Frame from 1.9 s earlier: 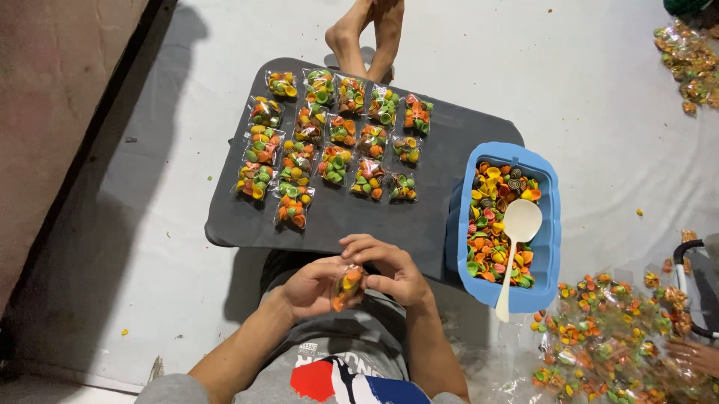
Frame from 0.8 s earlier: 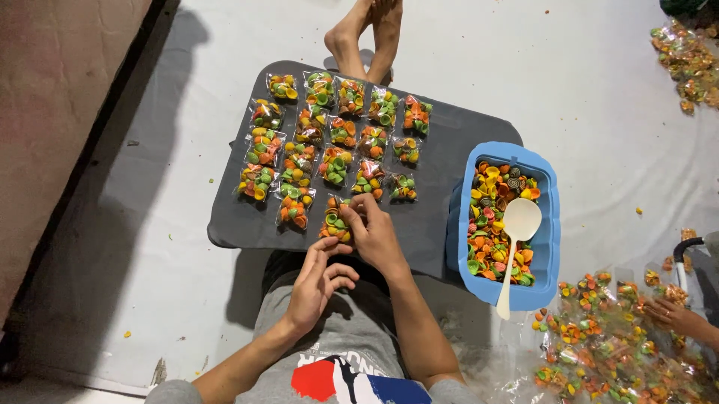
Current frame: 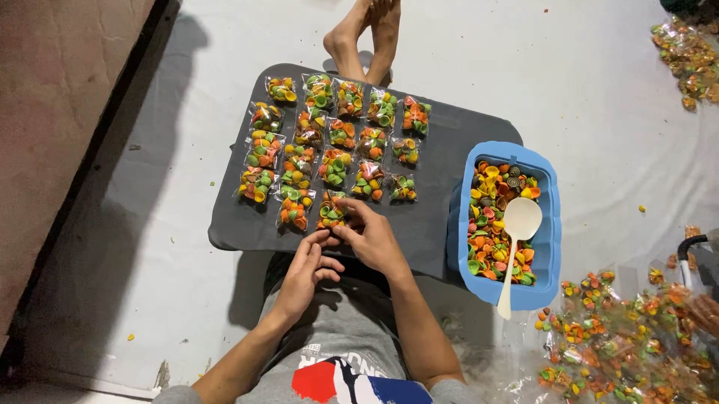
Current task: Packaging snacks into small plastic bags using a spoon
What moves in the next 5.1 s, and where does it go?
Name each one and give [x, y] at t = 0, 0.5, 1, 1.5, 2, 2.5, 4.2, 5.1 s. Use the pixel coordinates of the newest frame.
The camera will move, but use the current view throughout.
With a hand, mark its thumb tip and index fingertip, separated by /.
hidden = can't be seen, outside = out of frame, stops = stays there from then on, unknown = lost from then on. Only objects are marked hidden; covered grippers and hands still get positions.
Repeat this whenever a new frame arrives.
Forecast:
left hand: [315, 245]/[328, 233] [317, 246]/[327, 234] [342, 270]/[348, 294] [367, 272]/[366, 267] [370, 273]/[370, 267] [369, 274]/[370, 271] [429, 353]/[437, 340] [416, 358]/[427, 344]
right hand: [336, 229]/[337, 201] [336, 227]/[334, 201] [375, 360]/[365, 350] [449, 353]/[470, 359] [463, 342]/[468, 365] outside/[464, 339] [488, 381]/[493, 393] [641, 365]/[632, 367]

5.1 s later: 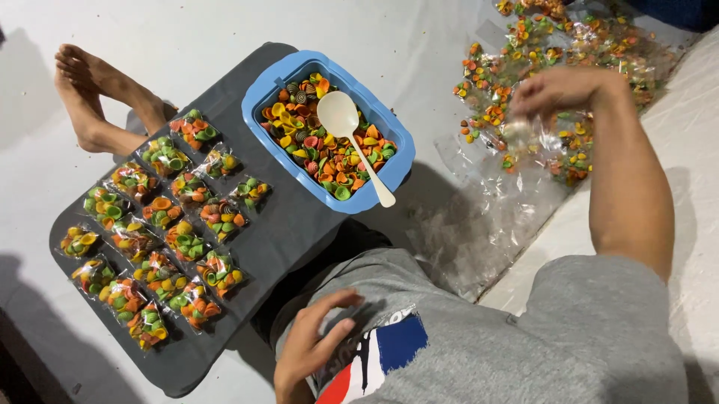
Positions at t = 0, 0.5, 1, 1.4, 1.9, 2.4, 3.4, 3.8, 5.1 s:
small clear plastic bag: [528, 132] [358, 145] [312, 204] [290, 218] [303, 219] [296, 224] [303, 222] [327, 209] [308, 191]
left hand: [353, 319]/[358, 293] [343, 278]/[322, 210] [303, 205]/[296, 198] [297, 209]/[289, 202] [310, 213]/[307, 174] [303, 211]/[286, 165] [313, 223]/[313, 182] [319, 219]/[325, 185] [306, 199]/[286, 175]
right hand: [516, 113]/[515, 119] [376, 111]/[388, 101] [335, 200]/[332, 154] [302, 211]/[291, 201] [315, 207]/[298, 207] [327, 226]/[303, 228] [334, 231]/[304, 224] [343, 216]/[312, 231] [313, 183]/[302, 164]

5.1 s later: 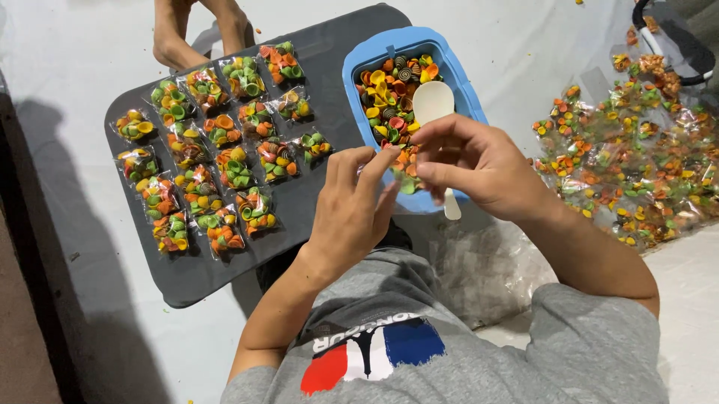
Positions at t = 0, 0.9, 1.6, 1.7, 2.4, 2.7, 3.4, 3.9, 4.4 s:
small clear plastic bag: [404, 175] [405, 173] [380, 170] [376, 166] [375, 159] [374, 157] [378, 151] [389, 154] [397, 150]
white plastic spoon: [436, 118] [436, 118] [437, 143] [436, 137] [477, 88] [478, 94] [457, 96] [533, 79] [517, 105]
left hand: [394, 180]/[392, 150] [389, 178]/[388, 149] [388, 183]/[366, 156] [385, 180]/[363, 153] [381, 171]/[353, 147] [382, 169]/[354, 145] [385, 164]/[358, 144] [387, 163]/[365, 133] [407, 165]/[384, 136]
right hand: [418, 170]/[411, 146] [422, 165]/[424, 158] [438, 155]/[428, 157] [442, 144]/[428, 148] [466, 86]/[448, 90] [464, 94]/[451, 106] [447, 95]/[436, 111] [521, 78]/[510, 83] [490, 107]/[472, 108]

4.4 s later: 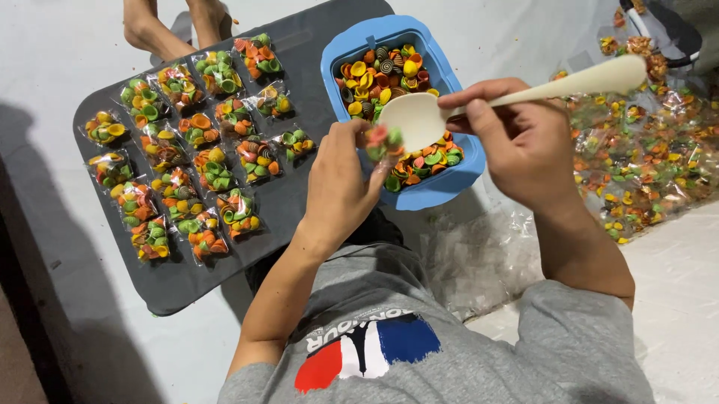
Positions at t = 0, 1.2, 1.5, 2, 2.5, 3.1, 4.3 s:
small clear plastic bag: [380, 146] [363, 153] [361, 153] [359, 153] [378, 141] [379, 136] [357, 140]
white plastic spoon: [500, 100] [474, 113] [469, 111] [468, 115] [537, 88] [564, 107] [496, 110]
left hand: [391, 161]/[366, 131] [372, 162]/[345, 129] [371, 161]/[344, 127] [368, 158]/[344, 124] [387, 156]/[362, 124] [391, 149]/[368, 122] [373, 152]/[352, 132]
right hand: [473, 101]/[455, 102] [464, 110]/[453, 113] [460, 111]/[451, 116] [464, 114]/[455, 116] [521, 85]/[508, 89] [536, 101]/[529, 95] [481, 113]/[474, 119]

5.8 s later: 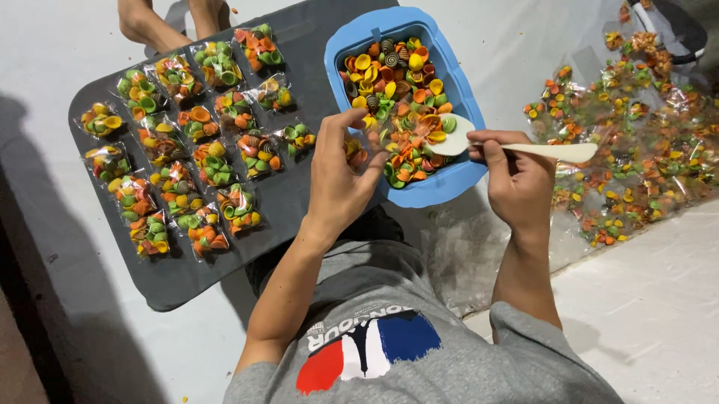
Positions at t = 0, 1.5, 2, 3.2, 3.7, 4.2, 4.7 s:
small clear plastic bag: [371, 146] [388, 141] [350, 137] [363, 150] [365, 147] [379, 156] [370, 145]
white plastic spoon: [506, 146] [557, 150] [544, 140] [482, 123] [522, 120] [509, 146] [531, 141]
left hand: [382, 152]/[363, 109] [402, 167]/[378, 119] [365, 163]/[342, 122] [372, 164]/[348, 129] [366, 163]/[348, 129] [383, 171]/[369, 140] [372, 174]/[354, 142]
right hand: [492, 135]/[478, 139] [560, 152]/[554, 136] [524, 130]/[512, 129] [475, 120]/[462, 119] [511, 115]/[498, 114] [495, 138]/[484, 130] [535, 143]/[522, 133]

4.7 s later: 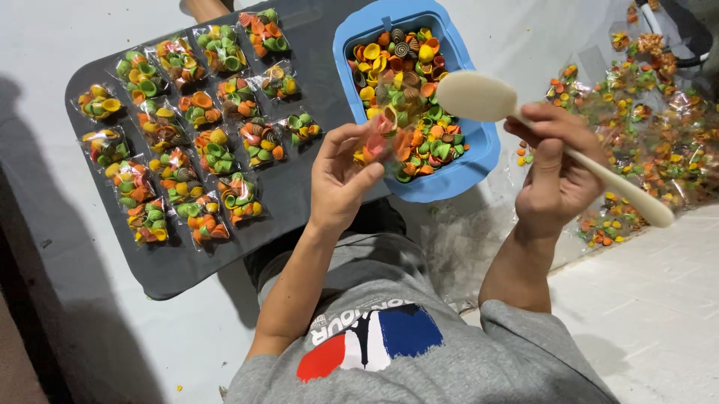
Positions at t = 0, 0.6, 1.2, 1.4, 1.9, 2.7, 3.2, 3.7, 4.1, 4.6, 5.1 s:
small clear plastic bag: [380, 137] [389, 144] [400, 165] [400, 170] [388, 159] [368, 144] [370, 143] [395, 154] [390, 152] [371, 157] [371, 160]
white plastic spoon: [547, 137] [456, 153] [465, 179] [459, 179] [449, 184] [500, 124] [533, 123] [574, 109] [559, 135] [508, 126] [497, 130]
left hand: [381, 167]/[364, 133] [395, 167]/[371, 126] [388, 185]/[400, 138] [389, 178]/[401, 146] [384, 168]/[379, 142] [355, 149]/[351, 119] [357, 156]/[355, 122] [390, 177]/[386, 136] [386, 176]/[379, 132] [367, 180]/[355, 125] [374, 170]/[363, 132]
right hand: [552, 139]/[538, 129] [426, 149]/[418, 130] [422, 163]/[421, 173] [418, 165]/[417, 175] [418, 172]/[411, 174] [496, 110]/[474, 124] [536, 107]/[506, 123] [598, 82]/[546, 104] [568, 116]/[531, 115] [492, 117]/[487, 115] [484, 125]/[478, 114]

